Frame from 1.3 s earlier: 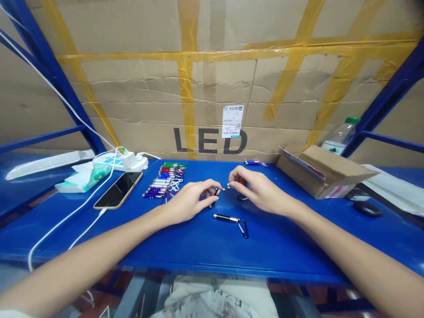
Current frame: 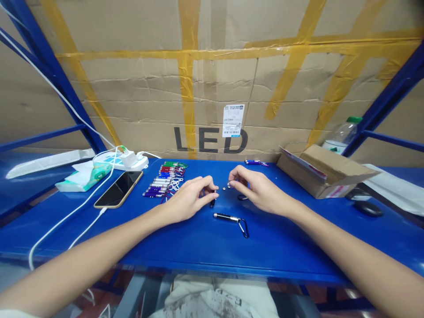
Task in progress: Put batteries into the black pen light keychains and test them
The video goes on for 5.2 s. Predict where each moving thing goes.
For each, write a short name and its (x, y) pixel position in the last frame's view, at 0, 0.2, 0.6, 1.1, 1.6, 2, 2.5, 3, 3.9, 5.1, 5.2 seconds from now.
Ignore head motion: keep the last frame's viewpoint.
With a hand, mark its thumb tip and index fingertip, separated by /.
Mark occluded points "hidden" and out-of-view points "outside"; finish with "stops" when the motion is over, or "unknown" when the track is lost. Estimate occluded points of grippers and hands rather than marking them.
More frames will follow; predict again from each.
black pen light barrel: (213, 200) (213, 200) (213, 196) (212, 190) stops
small silver pen light head: (229, 185) (229, 186) (229, 186) (224, 188) (222, 191) stops
left hand: (219, 194)/(214, 194) (218, 196)/(213, 196) (218, 195)/(220, 186) (220, 193)/(222, 191) stops
right hand: (231, 183)/(232, 185) (231, 182)/(231, 185) (231, 183)/(231, 186) (228, 188)/(228, 189) (226, 190)/(227, 192) (226, 191)/(227, 193) (225, 194)/(223, 196) (220, 195)/(224, 198) (223, 192)/(222, 193) (221, 191)/(225, 198) (221, 191)/(225, 194)

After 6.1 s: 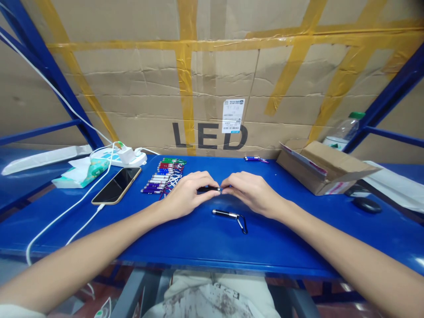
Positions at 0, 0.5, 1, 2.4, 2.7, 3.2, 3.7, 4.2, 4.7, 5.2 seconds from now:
right hand: (225, 190)/(222, 191) (225, 190)/(224, 195) (223, 191)/(224, 196) (220, 187)/(225, 191) (223, 189)/(223, 188) (224, 190)/(224, 193) (220, 190)/(225, 197) (216, 190)/(225, 194) (227, 186)/(223, 188) (228, 188)/(225, 193)

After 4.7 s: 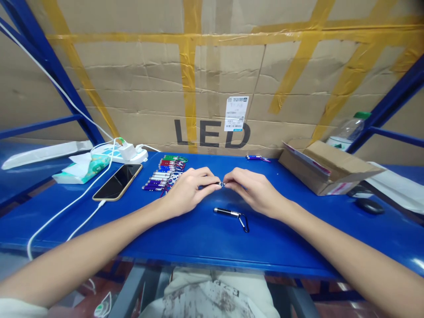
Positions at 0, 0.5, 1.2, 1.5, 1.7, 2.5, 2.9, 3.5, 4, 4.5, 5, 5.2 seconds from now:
right hand: (229, 184)/(226, 186) (230, 187)/(226, 191) (225, 188)/(226, 195) (223, 187)/(227, 195) (223, 186)/(227, 195) (220, 184)/(227, 194) (222, 186)/(225, 186) (228, 189)/(224, 192) (225, 187)/(224, 191) (224, 187)/(224, 191) (221, 188)/(224, 190) (220, 189)/(223, 190)

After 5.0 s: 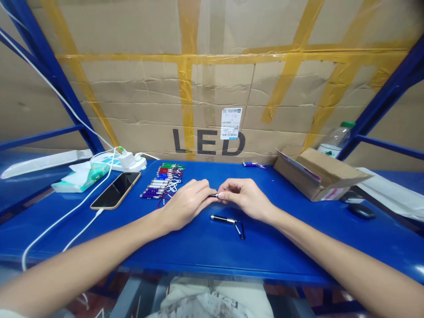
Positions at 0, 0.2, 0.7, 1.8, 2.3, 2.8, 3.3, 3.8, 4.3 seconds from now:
black pen light barrel: (213, 195) (213, 196) (213, 195) (208, 195) (208, 195) (211, 194) (214, 194) (205, 191) (207, 194)

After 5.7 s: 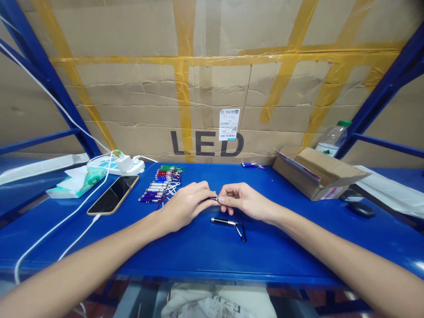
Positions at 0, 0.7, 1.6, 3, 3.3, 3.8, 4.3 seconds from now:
black pen light barrel: (212, 198) (209, 197) (212, 198) (206, 195) (205, 195) (210, 192) (208, 190)
left hand: (216, 202)/(217, 199) (216, 199)/(216, 197) (215, 202)/(217, 198) (218, 197)/(218, 199) (217, 197)/(219, 198) (215, 190)/(219, 194) (214, 192)/(215, 193)
right hand: (214, 202)/(223, 206) (214, 198)/(222, 203) (214, 201)/(222, 205) (221, 199)/(219, 201) (222, 198)/(221, 200) (223, 194)/(221, 197) (224, 192)/(223, 197)

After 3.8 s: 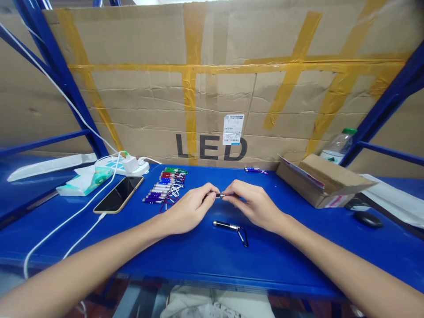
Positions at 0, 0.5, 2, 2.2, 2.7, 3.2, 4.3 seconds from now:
black pen light barrel: (213, 195) (211, 193) (216, 201) (217, 201) (211, 197) (212, 198) (207, 189)
left hand: (218, 193)/(222, 198) (217, 195)/(218, 196) (216, 204)/(222, 203) (216, 204)/(222, 205) (214, 203)/(221, 204) (218, 203)/(223, 199) (212, 192)/(212, 189)
right hand: (226, 198)/(224, 200) (227, 196)/(225, 201) (222, 203)/(230, 205) (224, 203)/(233, 206) (223, 201)/(235, 206) (222, 196)/(230, 202) (237, 186)/(237, 187)

